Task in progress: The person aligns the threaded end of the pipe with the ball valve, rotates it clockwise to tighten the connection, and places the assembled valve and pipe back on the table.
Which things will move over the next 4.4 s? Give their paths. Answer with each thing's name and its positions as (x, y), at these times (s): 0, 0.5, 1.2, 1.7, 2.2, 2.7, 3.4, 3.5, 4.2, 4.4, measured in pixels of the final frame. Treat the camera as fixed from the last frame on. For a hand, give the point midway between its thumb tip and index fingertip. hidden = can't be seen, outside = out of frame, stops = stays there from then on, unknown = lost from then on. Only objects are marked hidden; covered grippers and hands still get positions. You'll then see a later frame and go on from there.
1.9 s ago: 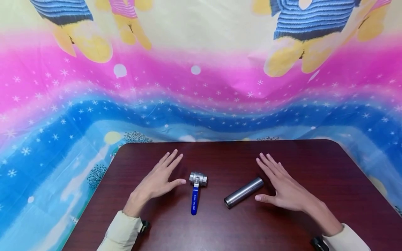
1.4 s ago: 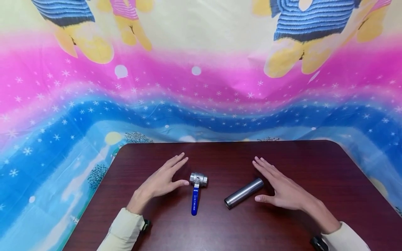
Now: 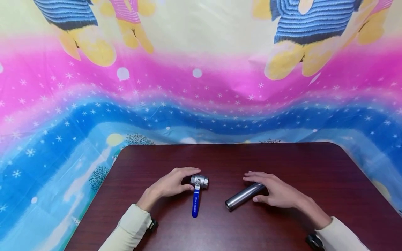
steel ball valve with blue handle: (198, 187) (198, 187) (195, 191) (193, 192) (193, 192) (193, 193) (193, 193) (193, 194) (191, 195) (189, 192)
threaded steel pipe: (245, 196) (245, 196) (249, 194) (249, 194) (249, 195) (249, 195) (249, 197) (249, 197) (248, 193) (250, 189)
left hand: (199, 180) (201, 180) (197, 184) (195, 186) (197, 187) (197, 187) (196, 187) (196, 187) (194, 188) (193, 185)
right hand: (251, 189) (252, 191) (256, 194) (256, 193) (256, 195) (256, 195) (255, 198) (255, 197) (255, 192) (258, 187)

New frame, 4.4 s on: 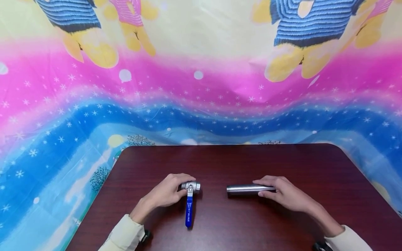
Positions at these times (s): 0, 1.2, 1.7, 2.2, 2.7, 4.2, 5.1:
steel ball valve with blue handle: (190, 192) (189, 173) (191, 171) (194, 170) (200, 169) (208, 167) (206, 167)
threaded steel pipe: (251, 190) (256, 169) (256, 166) (254, 165) (249, 164) (243, 162) (243, 160)
left hand: (193, 185) (190, 167) (192, 164) (195, 163) (202, 162) (209, 160) (209, 160)
right hand: (258, 188) (267, 170) (267, 166) (265, 165) (260, 164) (252, 161) (253, 159)

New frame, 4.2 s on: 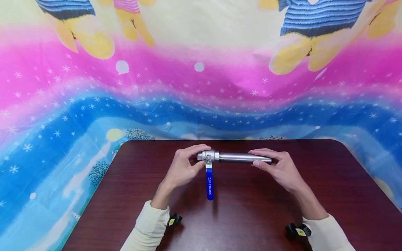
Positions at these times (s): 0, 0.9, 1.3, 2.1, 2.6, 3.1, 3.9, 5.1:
steel ball valve with blue handle: (209, 164) (207, 163) (207, 164) (202, 163) stops
threaded steel pipe: (244, 158) (245, 157) (244, 156) (238, 157) stops
left hand: (210, 156) (210, 156) (208, 156) (203, 156) stops
right hand: (254, 158) (255, 156) (253, 156) (247, 158) (246, 157) (248, 156) (245, 158) (245, 158)

